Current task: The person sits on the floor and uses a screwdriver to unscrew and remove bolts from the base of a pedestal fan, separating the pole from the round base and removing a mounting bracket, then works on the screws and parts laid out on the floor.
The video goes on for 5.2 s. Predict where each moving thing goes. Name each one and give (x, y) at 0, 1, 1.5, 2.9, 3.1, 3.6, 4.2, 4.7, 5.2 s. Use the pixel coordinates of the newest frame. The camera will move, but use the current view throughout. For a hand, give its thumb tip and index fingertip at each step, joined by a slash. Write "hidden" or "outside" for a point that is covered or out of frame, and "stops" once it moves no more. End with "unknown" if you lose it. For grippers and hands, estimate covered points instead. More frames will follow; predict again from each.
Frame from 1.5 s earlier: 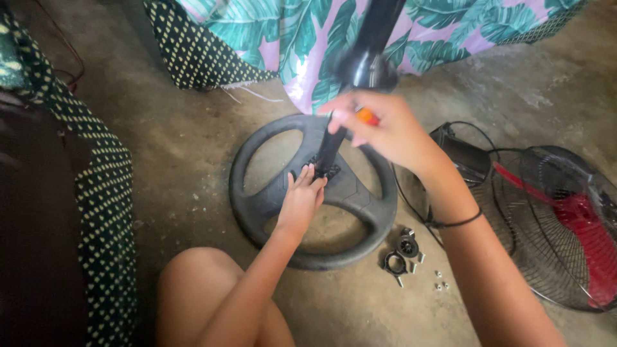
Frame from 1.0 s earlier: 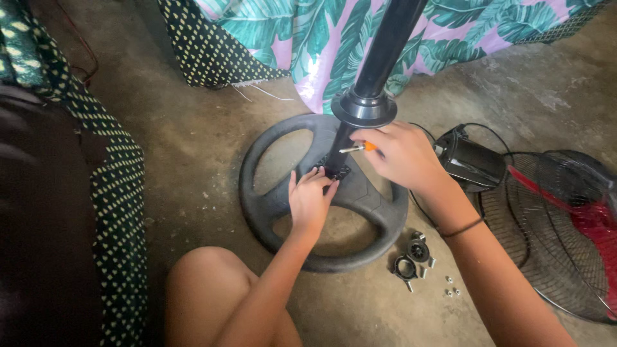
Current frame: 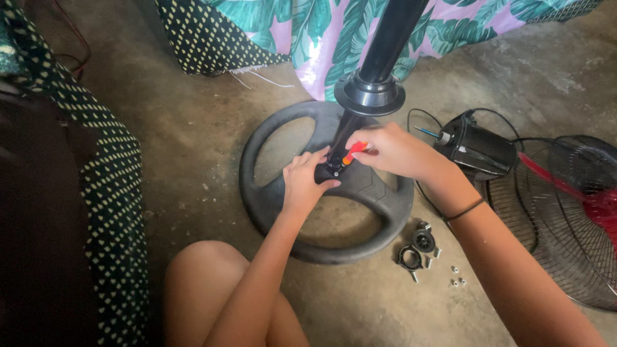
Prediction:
orange-handled screwdriver: (353, 153) (353, 163) (346, 163) (346, 166) (342, 167) (342, 166) (341, 167) (343, 164) (343, 162)
left hand: (338, 186)/(328, 147) (334, 191)/(337, 200) (319, 182)/(328, 181) (324, 182)/(331, 182) (327, 181)/(331, 179) (331, 179)/(334, 180) stops
right hand: (356, 159)/(351, 151) (344, 169)/(346, 158) (342, 163)/(353, 155) (342, 162)/(343, 153) (341, 161)/(336, 153) (345, 158)/(344, 154) (343, 165)/(341, 158) (348, 158)/(347, 152) (351, 158)/(343, 153)

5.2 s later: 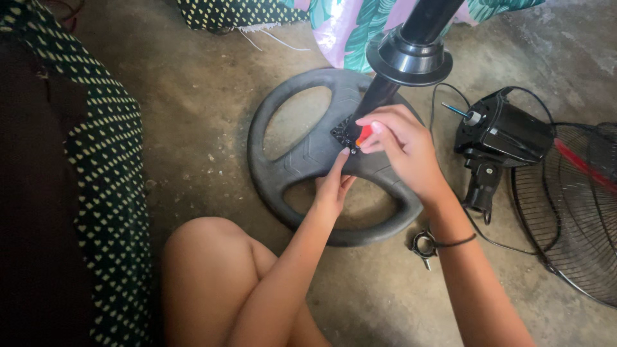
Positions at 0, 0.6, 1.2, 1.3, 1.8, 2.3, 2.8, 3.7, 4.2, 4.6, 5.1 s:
left hand: (346, 154)/(348, 155) (346, 154)/(348, 156) (346, 154)/(348, 156) (346, 154)/(347, 156) (346, 153)/(348, 155) (318, 151)/(342, 151) (315, 152)/(343, 151) (316, 151)/(344, 151) (335, 155)/(345, 153) stops
right hand: (373, 131)/(365, 125) (368, 134)/(363, 125) (367, 134)/(366, 124) (360, 135)/(372, 127) (371, 129)/(370, 121) (378, 134)/(371, 127) (369, 134)/(366, 123) (371, 133)/(366, 122) (359, 120)/(364, 113) (361, 123)/(371, 118) (372, 129)/(360, 121)

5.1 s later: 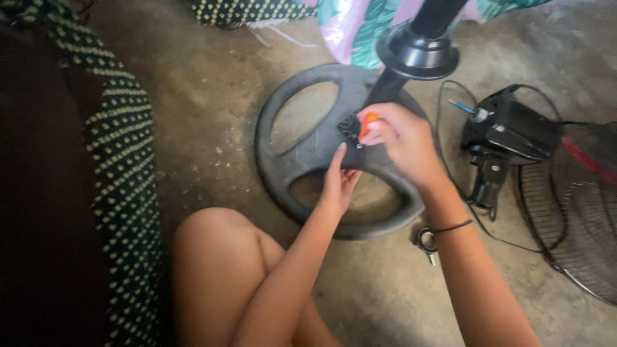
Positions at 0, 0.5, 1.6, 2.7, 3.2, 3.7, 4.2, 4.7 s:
orange-handled screwdriver: (366, 126) (378, 129) (375, 131) (498, 167) (527, 249) (470, 249) (432, 220) (409, 169)
black flared pole collar: (417, 53) (392, 92) (392, 96) (354, 127) stops
small silver bolt: hidden hidden hidden (448, 248) (448, 248) (438, 241) hidden hidden
left hand: (342, 149)/(351, 150) (344, 149)/(353, 150) (346, 150)/(354, 152) (331, 141)/(341, 143) (415, 254)/(427, 249) (433, 247)/(431, 241) (415, 212)/(405, 205) (353, 148)/(314, 150)
right hand: (378, 124)/(366, 116) (383, 119)/(394, 103) (382, 127)/(374, 120) (542, 143)/(512, 149) (496, 240)/(501, 253) (450, 254)/(457, 247) (422, 215)/(424, 203) (402, 169)/(411, 164)

